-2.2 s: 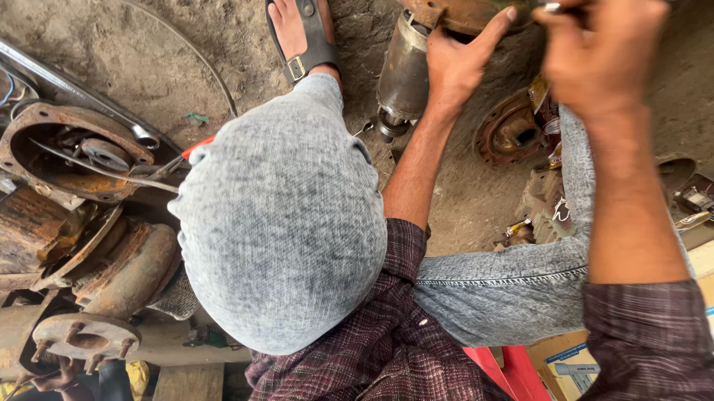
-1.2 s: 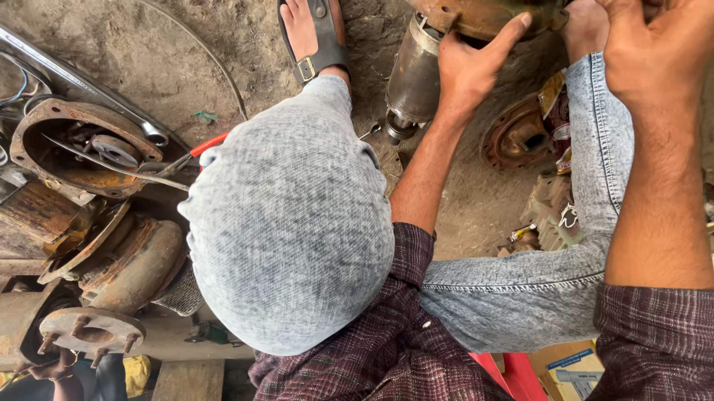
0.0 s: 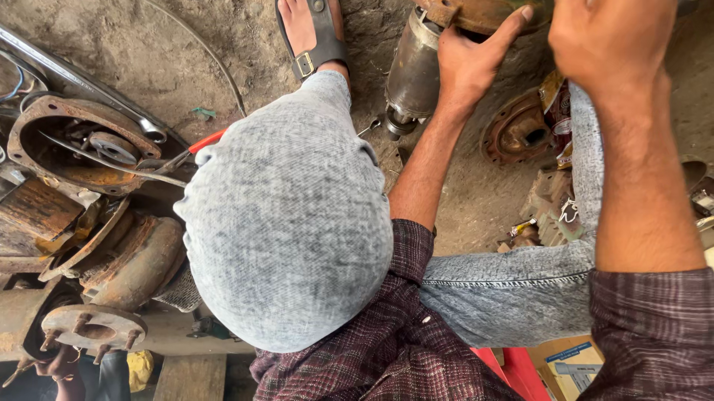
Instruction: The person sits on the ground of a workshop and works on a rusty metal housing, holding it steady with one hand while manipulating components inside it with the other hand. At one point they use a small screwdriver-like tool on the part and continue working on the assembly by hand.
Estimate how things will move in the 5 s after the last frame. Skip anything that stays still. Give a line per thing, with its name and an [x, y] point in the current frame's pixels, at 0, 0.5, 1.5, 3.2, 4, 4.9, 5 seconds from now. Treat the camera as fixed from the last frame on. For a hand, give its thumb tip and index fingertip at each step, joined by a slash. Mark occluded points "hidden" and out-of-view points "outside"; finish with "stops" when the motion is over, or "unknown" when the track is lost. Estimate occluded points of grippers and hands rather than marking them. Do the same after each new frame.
rusty metal housing with rotor: [477, 13] [458, 13] [478, 12] [474, 16] [471, 17] [430, 17] [457, 9]
left hand: [526, 12]/[509, 2] [525, 24]/[505, 14] [523, 18]/[507, 12] [517, 15]/[500, 14] [513, 16]/[497, 18] [503, 14]/[480, 3] [511, 11]/outside
right hand: outside/[578, 8] outside/[528, 0] [605, 10]/[599, 12] outside/[606, 15] [614, 11]/[603, 38] unknown

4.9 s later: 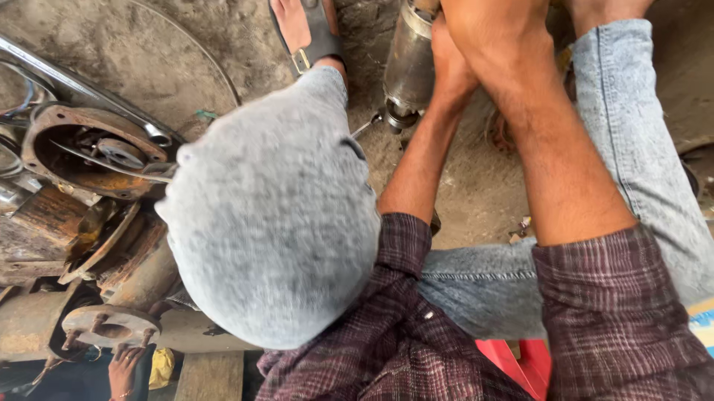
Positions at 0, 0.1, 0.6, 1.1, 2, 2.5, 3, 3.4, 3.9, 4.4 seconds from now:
rusty metal housing with rotor: [427, 6] outside [468, 2] [467, 2] [466, 2] [451, 6] outside [470, 1] outside [481, 5]
left hand: outside outside outside outside outside outside outside outside outside [527, 1]/[514, 0]

